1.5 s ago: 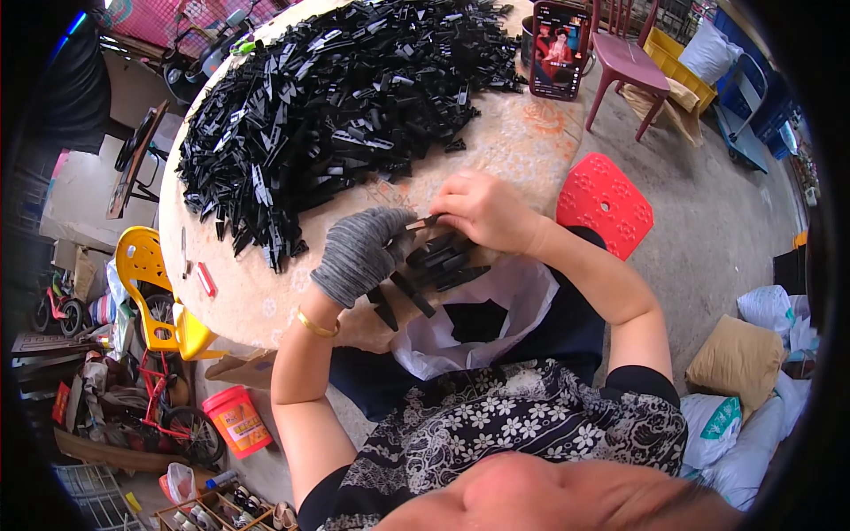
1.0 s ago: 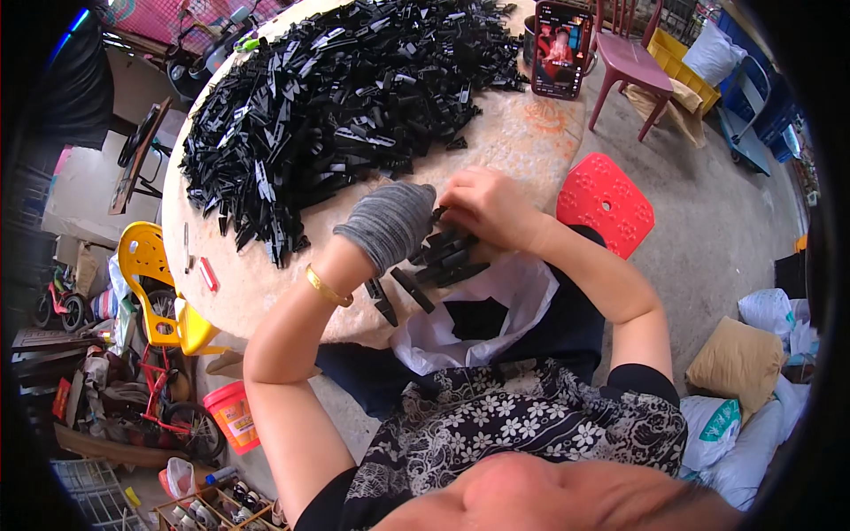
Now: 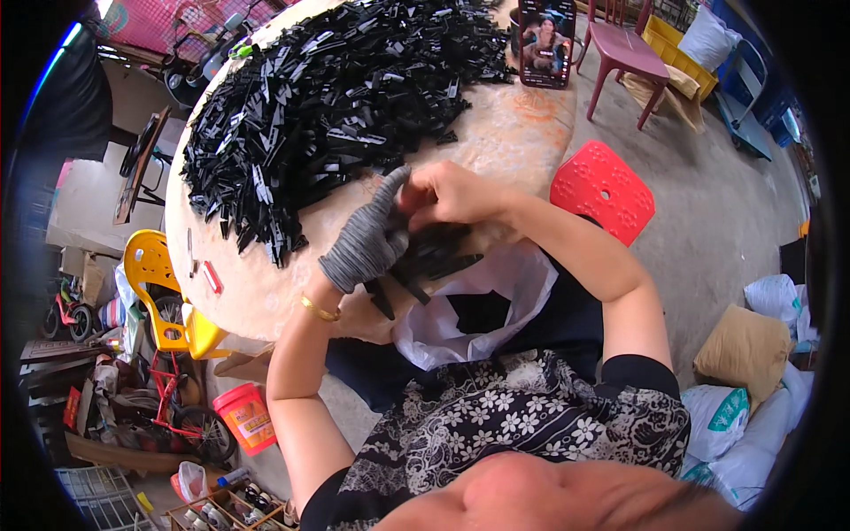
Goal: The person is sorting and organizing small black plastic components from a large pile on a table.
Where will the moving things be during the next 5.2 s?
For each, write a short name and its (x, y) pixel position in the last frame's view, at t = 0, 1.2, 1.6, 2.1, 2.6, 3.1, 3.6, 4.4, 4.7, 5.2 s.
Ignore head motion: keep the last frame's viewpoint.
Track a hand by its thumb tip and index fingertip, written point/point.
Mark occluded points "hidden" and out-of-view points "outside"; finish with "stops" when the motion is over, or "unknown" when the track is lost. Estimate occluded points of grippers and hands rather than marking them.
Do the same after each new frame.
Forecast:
black plastic clip: (409, 212) (434, 242) (434, 242) (434, 242) (434, 242) (434, 242) (434, 242) (434, 242) hidden hidden
black plastic clip: hidden (378, 208) (382, 218) (406, 214) (405, 212) (406, 215) (430, 195) (420, 200) (411, 215) (430, 228)
small black plastic clip piece: hidden (424, 192) (421, 211) (420, 209) (419, 207) (418, 211) hidden hidden hidden hidden
left hand: (399, 231)/(401, 171) (362, 217)/(371, 175) (361, 233)/(363, 206) (402, 239)/(404, 204) (387, 228)/(385, 210) (392, 229)/(388, 213) (420, 217)/(405, 204) (414, 215)/(407, 198) (436, 235)/(413, 171) (392, 208)/(390, 190)
right hand: (416, 223)/(406, 214) (431, 196)/(418, 184) (435, 213)/(419, 206) (434, 211)/(418, 204) (431, 206)/(422, 200) (430, 211)/(422, 202) (431, 210)/(431, 197) (427, 210)/(424, 204) (420, 218)/(415, 212) (444, 139)/(446, 127)

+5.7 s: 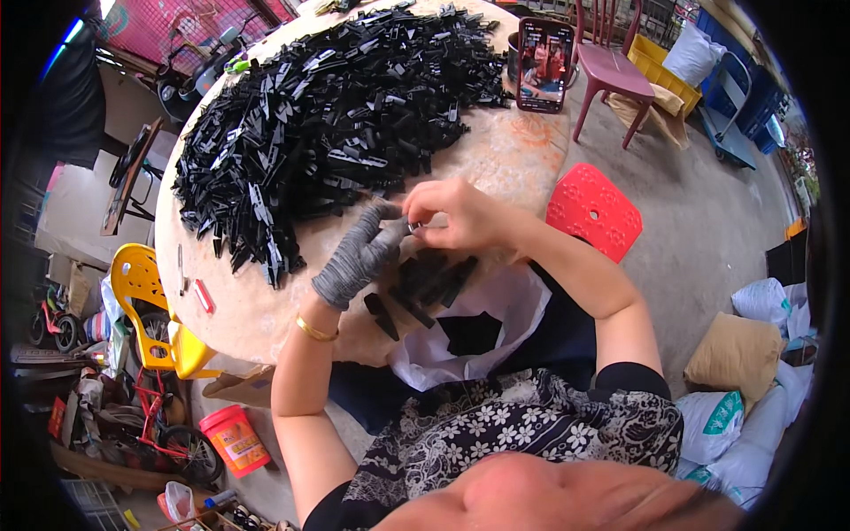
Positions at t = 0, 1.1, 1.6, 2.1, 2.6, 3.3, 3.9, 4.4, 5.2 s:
black plastic clip: (409, 227) (410, 228) (419, 216) (418, 226) (402, 234) (438, 255) (438, 255) hidden hidden
black plastic clip: hidden hidden hidden hidden hidden hidden hidden (363, 271) (397, 235)
left hand: (399, 224)/(398, 209) (393, 243)/(392, 228) (414, 234)/(399, 220) (415, 235)/(401, 220) (407, 259)/(398, 196) (330, 208)/(284, 189) (333, 201)/(318, 185) (340, 210)/(345, 194) (392, 245)/(383, 227)
right hand: (421, 233)/(421, 224) (432, 225)/(426, 216) (426, 228)/(424, 214) (431, 230)/(435, 221) (409, 241)/(405, 228) (424, 171)/(425, 156) (427, 232)/(420, 222) (428, 244)/(421, 234) (428, 238)/(417, 230)

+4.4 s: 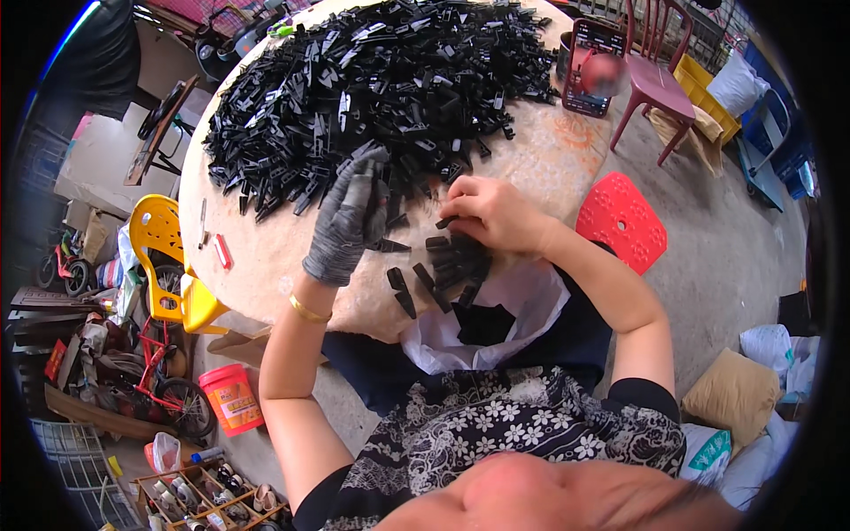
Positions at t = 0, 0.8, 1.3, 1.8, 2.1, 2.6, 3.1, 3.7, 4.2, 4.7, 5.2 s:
black plastic clip: (388, 246) (426, 215) (431, 222) (438, 223) (436, 216) (434, 216) (461, 248) hidden hidden hidden hidden
black plastic clip: hidden hidden hidden hidden hidden hidden (386, 250) (414, 225) (426, 234) (433, 229) (437, 231)
left hand: (373, 182)/(379, 167) (420, 224)/(413, 205) (420, 233)/(417, 219) (426, 231)/(415, 220) (430, 230)/(421, 213) (431, 224)/(435, 182) (390, 262)/(387, 233) (407, 240)/(405, 219) (407, 246)/(407, 229) (424, 238)/(411, 235) (434, 240)/(422, 229)

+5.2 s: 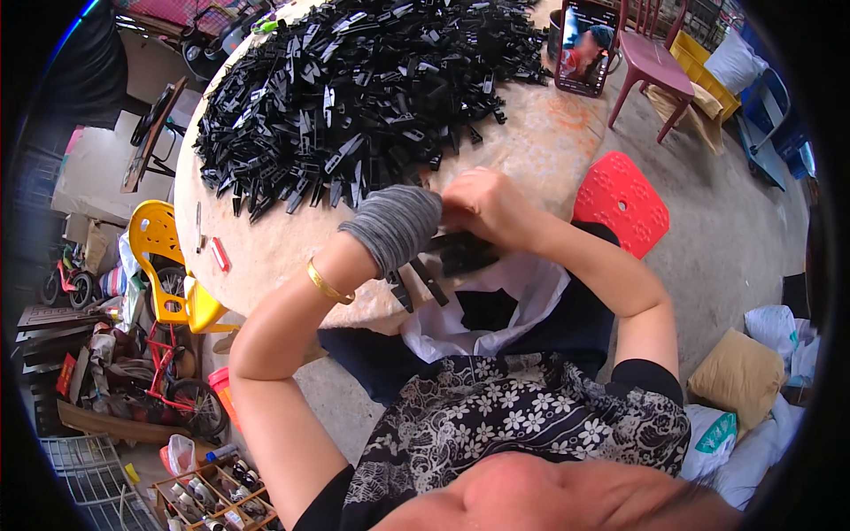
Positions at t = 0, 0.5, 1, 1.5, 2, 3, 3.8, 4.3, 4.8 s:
black plastic clip: hidden hidden hidden hidden hidden (430, 227) (448, 219) (430, 232) (447, 260)
left hand: (431, 228)/(418, 218) (426, 215)/(426, 191) (407, 233)/(399, 192) (377, 191)/(370, 173) (395, 193)/(383, 180) (421, 240)/(418, 222) (435, 231)/(428, 212) (435, 265)/(429, 199) (382, 187)/(359, 183)
right hand: (448, 219)/(444, 209) (436, 214)/(435, 204) (445, 237)/(437, 230) (411, 220)/(399, 209) (440, 217)/(440, 208) (455, 222)/(446, 211) (460, 225)/(462, 216) (441, 240)/(436, 230) (423, 205)/(426, 199)

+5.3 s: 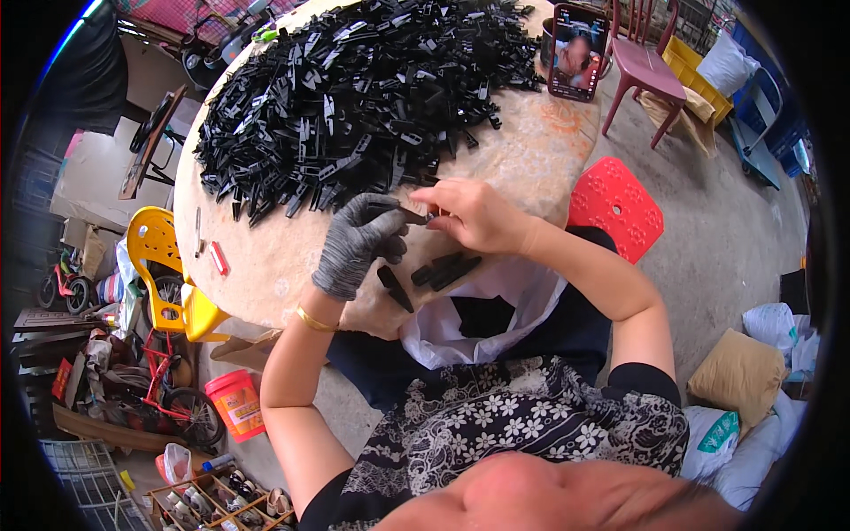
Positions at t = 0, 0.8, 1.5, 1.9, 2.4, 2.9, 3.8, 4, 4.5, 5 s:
black plastic clip: (416, 218) (421, 219) (421, 223) (422, 224) (424, 224) (429, 231) (438, 243) (438, 253) stops
black plastic clip: hidden hidden hidden hidden hidden hidden hidden hidden (399, 209) (424, 221)
left hand: (398, 214)/(397, 208) (403, 236)/(402, 212) (408, 240)/(407, 218) (410, 241)/(411, 221) (416, 237)/(407, 226) (430, 235)/(421, 223) (412, 230)/(407, 185) (376, 205)/(356, 199) (396, 211)/(397, 175) (402, 233)/(404, 218)

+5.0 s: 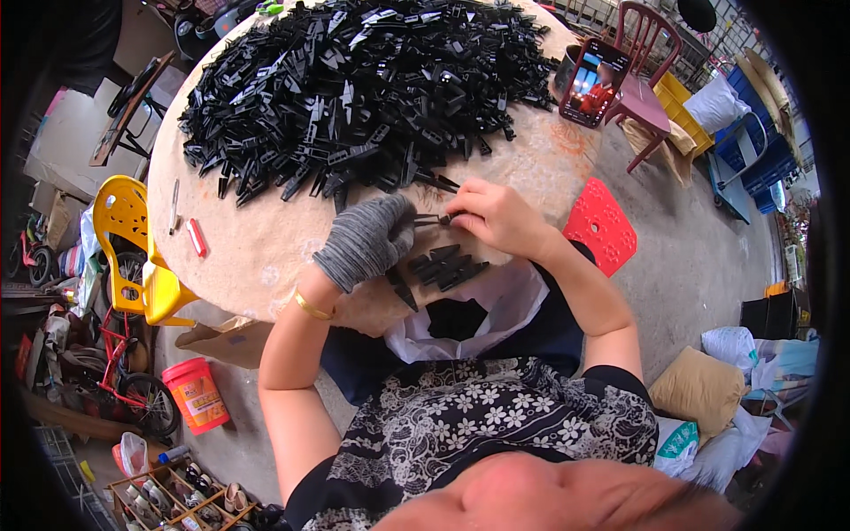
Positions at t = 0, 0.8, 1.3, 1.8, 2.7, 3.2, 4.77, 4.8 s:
black plastic clip: (428, 219) (434, 223) (438, 221) (441, 232) (445, 251) (445, 251) hidden hidden
black plastic clip: hidden hidden hidden hidden hidden (405, 175) (436, 213) (436, 214)
left hand: (403, 229)/(406, 214) (419, 236)/(416, 221) (426, 228)/(417, 215) (439, 225)/(435, 217) (404, 192)/(419, 159) (395, 179)/(399, 157) (425, 237)/(432, 167) (426, 236)/(437, 171)
right hand: (459, 223)/(453, 213) (456, 226)/(451, 214) (454, 227)/(449, 217) (451, 232)/(455, 219) (463, 225)/(460, 215) (481, 186)/(476, 174) (451, 219)/(434, 201) (454, 218)/(438, 201)

